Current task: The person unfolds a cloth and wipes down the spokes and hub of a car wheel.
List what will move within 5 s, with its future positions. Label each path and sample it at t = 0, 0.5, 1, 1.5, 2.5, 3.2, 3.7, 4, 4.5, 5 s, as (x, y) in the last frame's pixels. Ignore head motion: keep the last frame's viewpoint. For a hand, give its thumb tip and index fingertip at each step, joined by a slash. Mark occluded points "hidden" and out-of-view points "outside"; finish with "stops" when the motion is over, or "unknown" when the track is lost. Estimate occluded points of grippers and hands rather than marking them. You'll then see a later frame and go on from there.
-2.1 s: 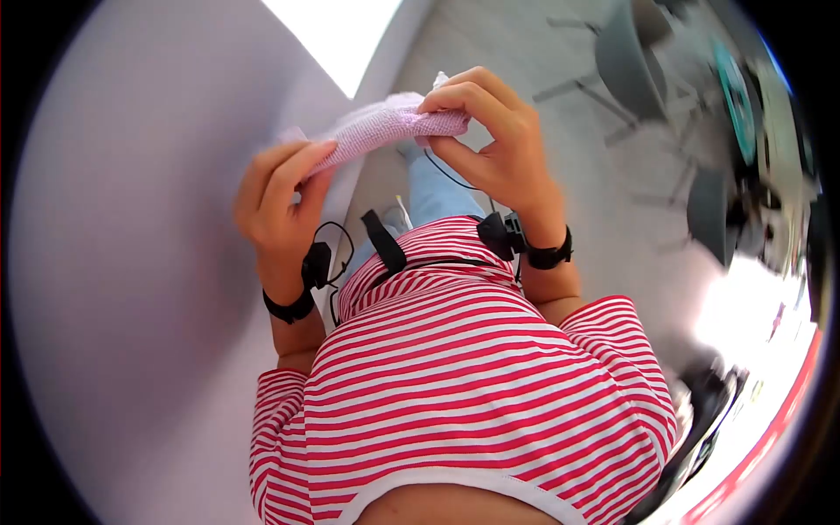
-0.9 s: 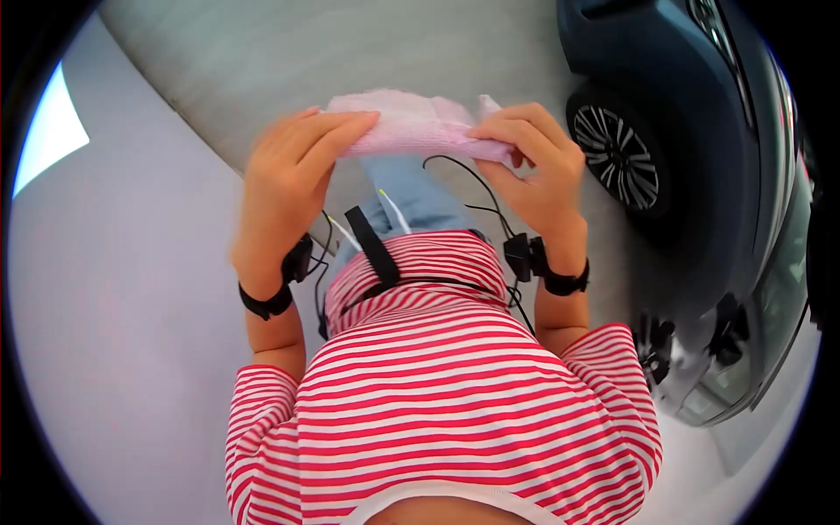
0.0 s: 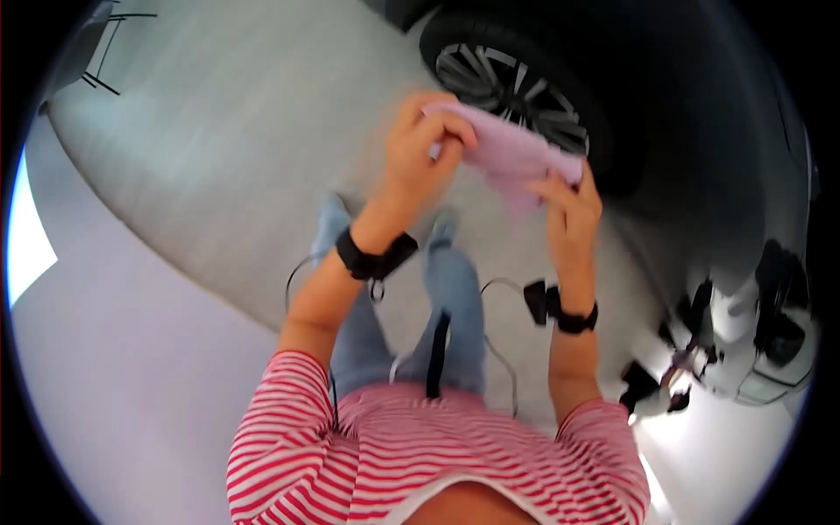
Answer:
pink microfiber cloth: (508, 152) (536, 82) (531, 85) (529, 81) (487, 78) (517, 99) (471, 75) (439, 65) (490, 94) (483, 98)
left hand: (454, 133)/(473, 127) (525, 90)/(530, 85) (515, 90)/(527, 86) (521, 93)/(526, 83) (478, 89)/(487, 82) (502, 107)/(517, 103) (464, 81)/(459, 66) (438, 74)/(435, 61) (481, 102)/(489, 93) (466, 105)/(482, 98)
right hand: (547, 183)/(525, 181) (532, 97)/(533, 89) (526, 99)/(527, 89) (527, 94)/(529, 85) (482, 90)/(484, 82) (502, 109)/(513, 100) (460, 88)/(465, 78) (435, 77)/(434, 66) (485, 105)/(487, 94) (471, 110)/(479, 96)

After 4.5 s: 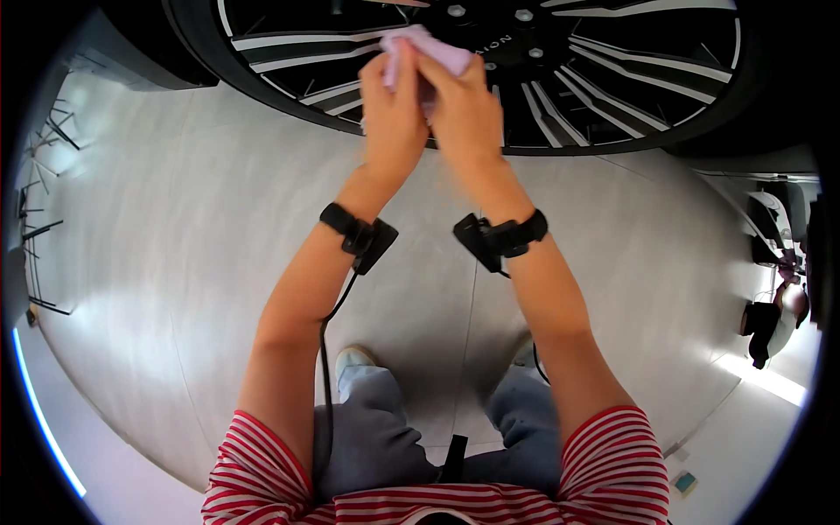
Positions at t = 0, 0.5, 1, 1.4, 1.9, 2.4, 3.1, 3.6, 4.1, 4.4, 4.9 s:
pink microfiber cloth: (417, 47) (417, 82) (327, 114) (373, 127) (426, 148) (448, 98) (406, 151) (499, 169) (500, 99) (488, 115) (487, 138)
left hand: (417, 89)/(409, 40) (391, 121)/(410, 76) (318, 153)/(318, 110) (357, 165)/(366, 123) (403, 163)/(417, 125) (427, 137)/(444, 96) (390, 174)/(398, 143) (483, 174)/(487, 155) (462, 120)/(486, 81) (461, 142)/(486, 108) (460, 160)/(480, 134)
right hand: (427, 84)/(411, 51) (414, 129)/(404, 82) (342, 143)/(326, 126) (389, 149)/(378, 129) (447, 154)/(421, 131) (463, 129)/(444, 98) (421, 165)/(412, 152) (519, 170)/(506, 157) (537, 104)/(504, 80) (515, 139)/(492, 113) (505, 160)/(485, 138)

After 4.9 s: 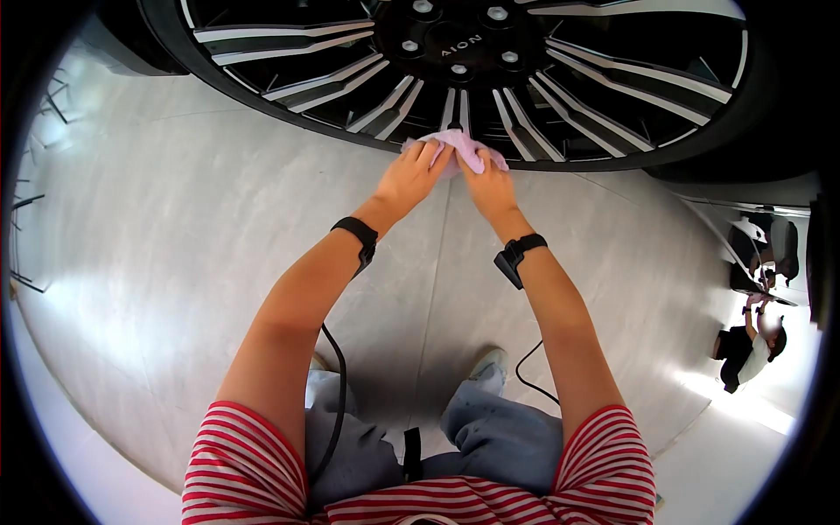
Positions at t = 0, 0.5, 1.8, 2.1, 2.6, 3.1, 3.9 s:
pink microfiber cloth: (455, 146) (462, 167) (534, 199) (520, 139) (544, 128) (603, 154) (679, 124)
left hand: (424, 168)/(447, 141) (449, 193)/(454, 160) (526, 163)/(528, 150) (502, 120)/(505, 99) (509, 138)/(557, 114) (576, 163)/(609, 144) (649, 99)/(701, 110)
right hand: (474, 170)/(454, 146) (486, 185)/(467, 164) (528, 139)/(522, 136) (517, 116)/(507, 97) (578, 157)/(564, 119) (609, 175)/(620, 150) (658, 130)/(697, 111)

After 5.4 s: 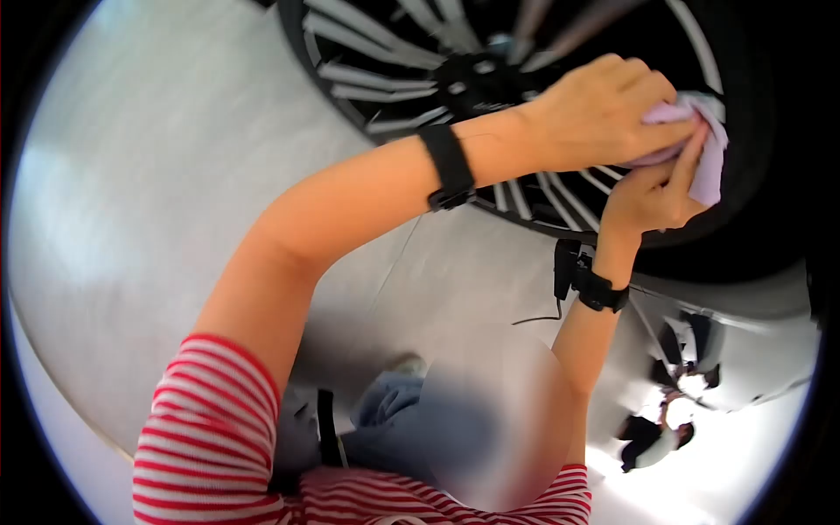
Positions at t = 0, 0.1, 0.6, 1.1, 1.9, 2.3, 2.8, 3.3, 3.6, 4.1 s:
pink microfiber cloth: (692, 133) (642, 125) (549, 14) (497, 111) (488, 132) (531, 102) (474, 86) (475, 134) (509, 154) (465, 141)
left hand: (646, 125)/(685, 125) (591, 139)/(630, 122) (517, 48)/outside (452, 131)/(483, 103) (449, 148)/(482, 131) (496, 112)/(533, 93) (431, 110)/(465, 84) (443, 161)/(467, 142) (489, 186)/(508, 168) (434, 167)/(451, 152)
right hand: (678, 124)/(699, 103) (627, 136)/(639, 113) (570, 30)/outside (484, 118)/(485, 98) (490, 149)/(485, 120) (528, 115)/(544, 87) (466, 103)/(461, 70) (473, 152)/(467, 124) (505, 175)/(505, 146) (455, 169)/(458, 136)

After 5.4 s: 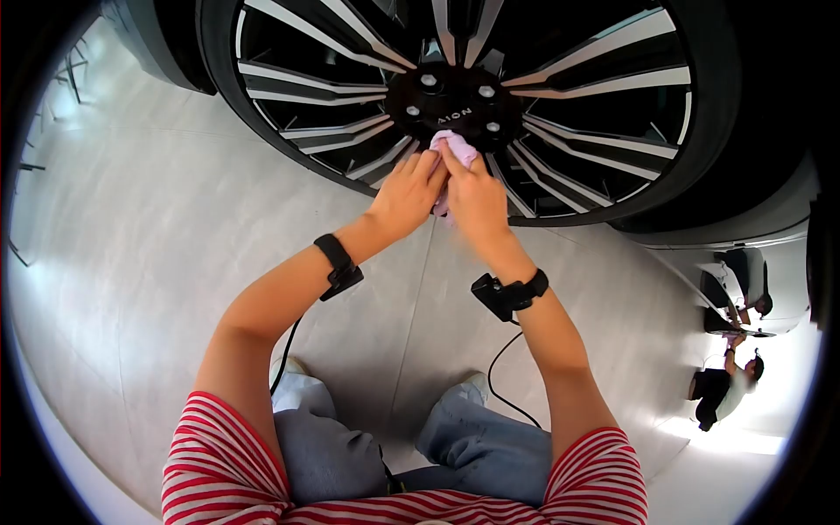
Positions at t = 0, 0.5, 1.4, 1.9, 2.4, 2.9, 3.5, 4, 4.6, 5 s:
pink microfiber cloth: (450, 148) (493, 148) (470, 154) (443, 115) (415, 117) (429, 122) (472, 130) (417, 92) (370, 148) (304, 147)
left hand: (431, 189)/(444, 164) (472, 183)/(487, 156) (438, 177)/(451, 153) (408, 130)/(429, 93) (381, 119)/(413, 96) (399, 141)/(427, 105) (455, 144)/(478, 110) (375, 99)/(400, 73) (349, 153)/(377, 139) (278, 140)/(295, 123)
right hand: (455, 176)/(441, 142) (496, 163)/(493, 132) (477, 146)/(468, 134) (444, 108)/(421, 78) (437, 117)/(423, 88) (441, 115)/(429, 89) (495, 153)/(483, 104) (447, 106)/(423, 63) (406, 166)/(389, 123) (342, 173)/(312, 145)

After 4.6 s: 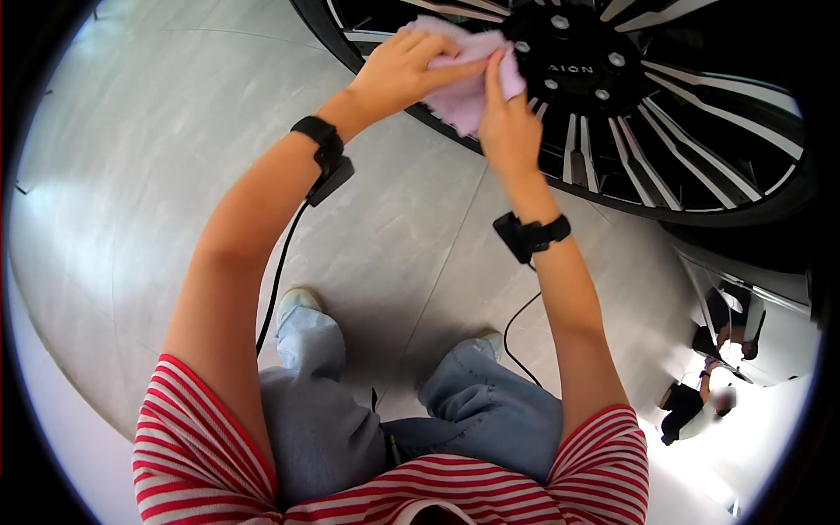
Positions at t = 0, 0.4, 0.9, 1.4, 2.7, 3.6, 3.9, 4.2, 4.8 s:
pink microfiber cloth: (462, 74) (386, 51) (465, 57) (351, 43) (463, 133) (511, 124) (491, 151) (491, 161) (570, 207)
left hand: (436, 72)/(480, 65) (350, 37)/(381, 21) (425, 51)/(462, 42) (322, 52)/(348, 40) (428, 111)/(449, 109) (490, 156)/(524, 132) (457, 161)/(491, 145) (458, 171)/(490, 155) (530, 201)/(570, 190)
right hand: (494, 104)/(493, 53) (426, 93)/(400, 51) (503, 98)/(487, 54) (385, 90)/(367, 54) (494, 144)/(461, 111) (536, 184)/(530, 136) (524, 189)/(508, 157) (519, 196)/(504, 165) (587, 235)/(583, 203)

